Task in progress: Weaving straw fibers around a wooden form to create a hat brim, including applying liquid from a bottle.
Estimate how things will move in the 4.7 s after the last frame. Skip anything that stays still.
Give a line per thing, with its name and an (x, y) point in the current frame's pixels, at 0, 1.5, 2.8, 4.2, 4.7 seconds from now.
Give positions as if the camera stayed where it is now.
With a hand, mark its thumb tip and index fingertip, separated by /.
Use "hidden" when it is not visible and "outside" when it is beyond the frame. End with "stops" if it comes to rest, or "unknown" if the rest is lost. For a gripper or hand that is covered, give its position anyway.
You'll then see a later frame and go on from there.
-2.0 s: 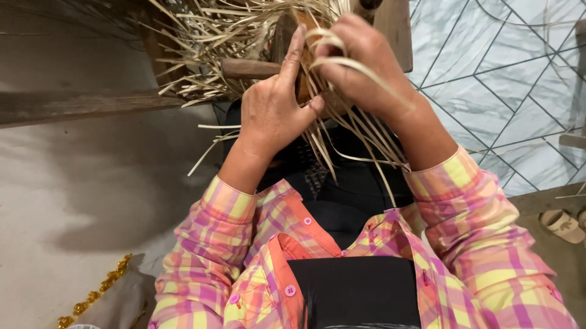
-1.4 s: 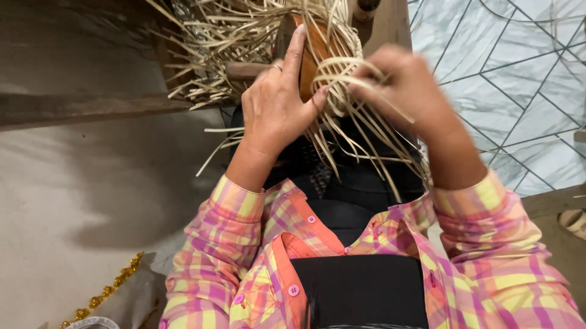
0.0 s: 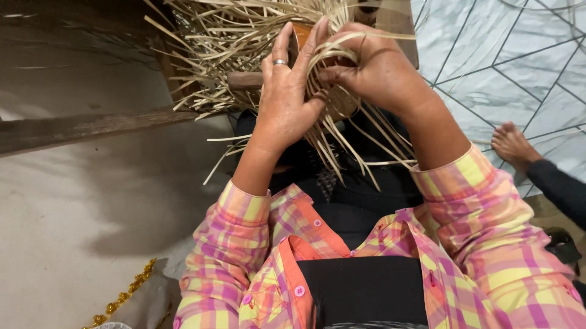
woven straw piece with loose strands: (325, 57) (330, 64) (338, 73) (340, 66) (340, 69)
left hand: (318, 100)/(321, 28) (329, 94)/(303, 28) (333, 91)/(300, 21) (333, 85)/(309, 22) (331, 85)/(310, 23)
right hand: (326, 76)/(326, 62) (329, 78)/(326, 72) (347, 111)/(355, 101) (361, 68)/(357, 50) (352, 101)/(359, 96)

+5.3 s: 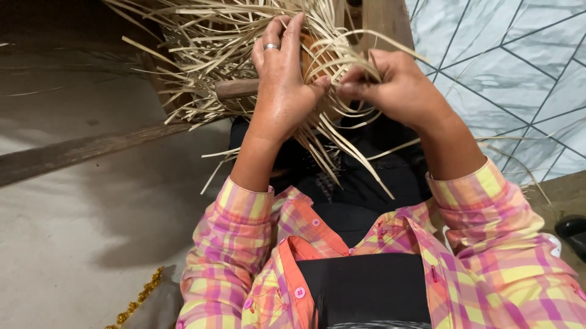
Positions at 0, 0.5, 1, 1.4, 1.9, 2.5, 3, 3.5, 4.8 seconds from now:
woven straw piece with loose strands: (330, 62) (330, 53) (327, 50) (336, 55) (334, 49) (324, 46) (337, 51) (336, 51) (330, 42)
left hand: (324, 82)/(303, 17) (323, 82)/(302, 3) (326, 86)/outside (334, 71)/(289, 1) (327, 79)/outside (322, 78)/outside (344, 69)/outside (331, 71)/outside (334, 70)/outside
right hand: (343, 93)/(346, 90) (334, 53)/(329, 35) (329, 43)/(323, 34) (352, 75)/(357, 65) (341, 70)/(335, 61) (327, 57)/(327, 38) (353, 92)/(349, 77) (354, 71)/(360, 64) (343, 50)/(339, 40)

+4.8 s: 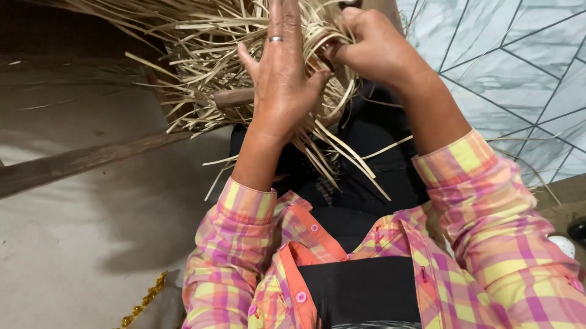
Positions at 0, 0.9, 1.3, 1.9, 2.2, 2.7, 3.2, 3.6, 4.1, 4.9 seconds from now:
woven straw piece with loose strands: (320, 48) (334, 54) (335, 56) (329, 48) (331, 48) (318, 46) (332, 46) (337, 51) (333, 51) (322, 80)
left hand: (327, 74)/outside (321, 77)/outside (317, 73)/outside (320, 75)/(300, 1) (311, 59)/(289, 3) (316, 59)/outside (331, 77)/outside (334, 65)/outside (316, 36)/outside (364, 122)/(373, 96)
right hand: (333, 55)/(329, 45) (354, 68)/(348, 49) (349, 81)/(353, 99) (333, 57)/(336, 50) (337, 56)/(326, 37) (336, 64)/(336, 59) (338, 54)/(337, 31) (352, 71)/(346, 19) (321, 138)/(345, 68) (369, 72)/(362, 62)

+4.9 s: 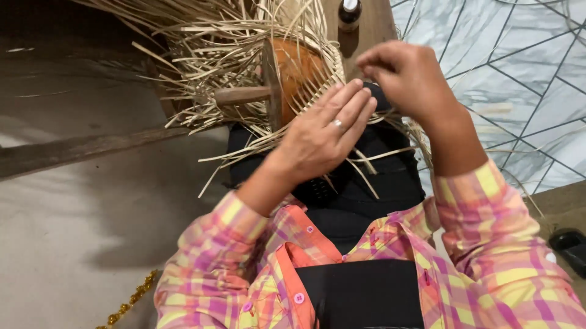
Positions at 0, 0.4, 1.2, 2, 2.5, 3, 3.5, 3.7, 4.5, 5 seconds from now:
woven straw piece with loose strands: (322, 78) (316, 85) (317, 71) (319, 60) (321, 56) (313, 77) (304, 69) (304, 69) (309, 87) (327, 91)
left hand: (361, 123)/(372, 97) (359, 154)/(371, 126) (339, 123)/(346, 93) (342, 116)/(347, 85) (312, 78)/(311, 74) (301, 104)/(293, 114) (294, 105)/(283, 85) (292, 108)/(291, 91) (300, 118)/(284, 126) (306, 114)/(287, 124)
right hand: (368, 74)/(362, 63) (345, 64)/(344, 61) (352, 67)/(343, 64) (333, 62)/(337, 64) (243, 218)/(236, 216) (325, 90)/(327, 62) (315, 100)/(300, 95) (308, 100)/(295, 87) (293, 90)/(296, 82) (320, 154)/(325, 157)

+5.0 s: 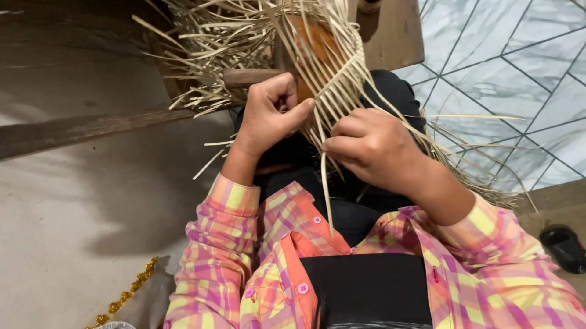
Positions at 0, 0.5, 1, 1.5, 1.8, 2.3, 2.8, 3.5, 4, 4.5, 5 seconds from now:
woven straw piece with loose strands: (337, 80) (339, 80) (335, 78) (335, 75) (329, 61) (327, 61) (325, 72) (324, 70) (324, 67) (326, 69) (331, 72)
left hand: (313, 105)/(292, 113) (311, 102)/(286, 111) (313, 104)/(290, 112) (313, 101)/(292, 111) (313, 102)/(293, 111) (311, 101)/(289, 114) (313, 103)/(289, 114) (312, 101)/(291, 93) (310, 104)/(282, 49) (309, 100)/(284, 51) (309, 98)/(276, 40)
right hand: (327, 146)/(332, 150) (377, 74)/(369, 100) (358, 59)/(360, 72) (336, 125)/(339, 124) (327, 97)/(325, 96) (326, 78)/(308, 67) (317, 49)/(316, 38) (317, 66)/(299, 64) (310, 88)/(303, 69) (324, 110)/(334, 106) (331, 106)/(327, 107)

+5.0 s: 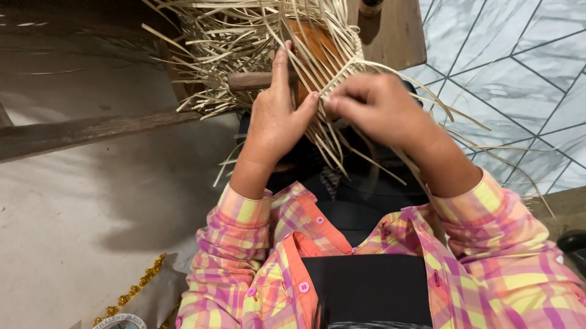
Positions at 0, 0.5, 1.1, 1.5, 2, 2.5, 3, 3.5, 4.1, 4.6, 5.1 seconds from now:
woven straw piece with loose strands: (334, 73) (330, 74) (332, 71) (336, 71) (330, 67) (334, 64) (338, 68) (334, 64) (331, 57) (340, 65) (341, 68)
left hand: (313, 100)/(280, 44) (317, 103)/(294, 42) (315, 93)/(290, 38) (318, 95)/(291, 34) (316, 97)/(308, 49) (321, 93)/(298, 19) (329, 88)/(292, 20) (325, 89)/(309, 17) (323, 88)/(323, 20) (338, 80)/(309, 15) (335, 83)/(311, 12)
right hand: (334, 107)/(331, 108) (336, 76)/(320, 63) (338, 121)/(333, 116) (338, 99)/(332, 102) (330, 74)/(320, 62) (327, 83)/(334, 79) (346, 114)/(341, 108) (340, 88)/(340, 91) (327, 71)/(319, 57) (345, 113)/(344, 106) (347, 104)/(351, 101)

